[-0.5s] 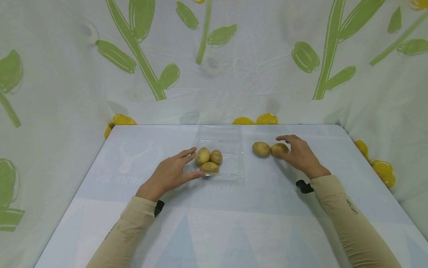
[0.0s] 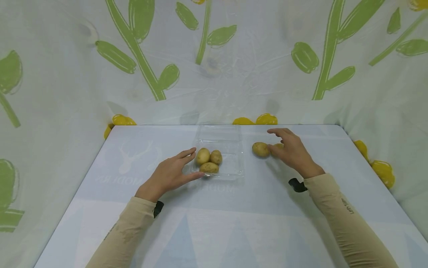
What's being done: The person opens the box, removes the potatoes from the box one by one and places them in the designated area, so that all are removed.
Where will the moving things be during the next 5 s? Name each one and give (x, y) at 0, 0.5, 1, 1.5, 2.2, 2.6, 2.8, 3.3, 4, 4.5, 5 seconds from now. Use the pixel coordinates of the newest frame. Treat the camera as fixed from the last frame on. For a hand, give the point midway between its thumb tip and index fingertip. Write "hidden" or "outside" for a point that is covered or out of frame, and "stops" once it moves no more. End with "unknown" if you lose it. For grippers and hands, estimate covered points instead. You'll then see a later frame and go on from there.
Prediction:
small brownish potato: (215, 157) (215, 157) (215, 157) (215, 157) (215, 158) (216, 159) (217, 159) (219, 161) (220, 160) (223, 153) (242, 148)
right hand: (267, 140) (248, 137) (231, 140) (217, 150) (211, 159) (213, 161) (214, 162) (215, 165) (216, 164) (218, 156) (237, 151)

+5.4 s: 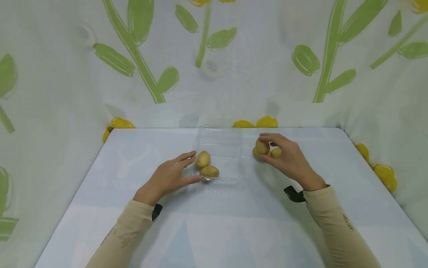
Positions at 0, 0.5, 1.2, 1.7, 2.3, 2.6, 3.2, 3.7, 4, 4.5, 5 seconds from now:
small brownish potato: (262, 147) (288, 147) (295, 153) stops
right hand: (260, 150) (286, 148) (294, 152) (293, 156) (297, 150) (292, 145) (264, 149) (239, 154) (226, 159) (212, 167) (207, 171)

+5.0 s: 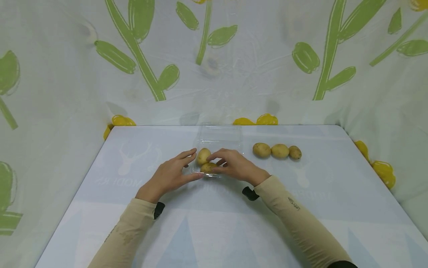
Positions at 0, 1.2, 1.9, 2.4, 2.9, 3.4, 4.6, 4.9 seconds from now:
elongated brownish potato: (210, 168) (211, 169) (222, 163) (242, 148) (270, 149) (291, 150) (292, 159) (291, 161)
right hand: (208, 168) (206, 170) (217, 165) (241, 152) (267, 152) (289, 154) (292, 161) (290, 164)

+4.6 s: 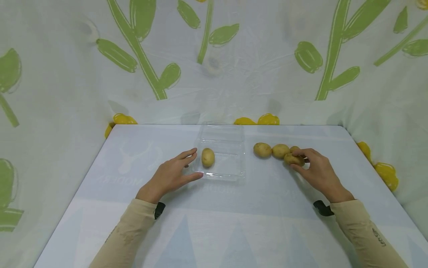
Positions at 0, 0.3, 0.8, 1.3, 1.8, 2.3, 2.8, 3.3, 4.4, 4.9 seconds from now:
right hand: (293, 162) (291, 164) (291, 165) (290, 165) (288, 163) (289, 163) (284, 155) (265, 150) (214, 147) (206, 153)

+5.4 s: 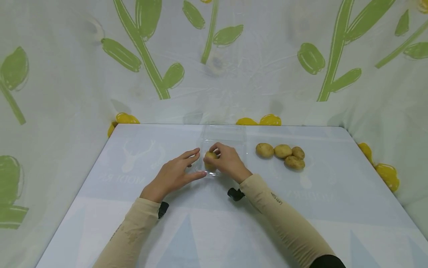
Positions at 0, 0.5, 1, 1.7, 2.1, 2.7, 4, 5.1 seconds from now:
yellow oval potato: (211, 159) (213, 161) (216, 161) (221, 154) (234, 151) (254, 151) (289, 171) (291, 173)
right hand: (206, 156) (207, 159) (210, 159) (215, 155) (229, 152) (250, 153) (285, 173) (289, 174)

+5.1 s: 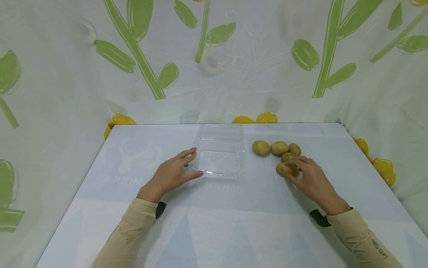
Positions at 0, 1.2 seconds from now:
right hand: (285, 172) (302, 144)

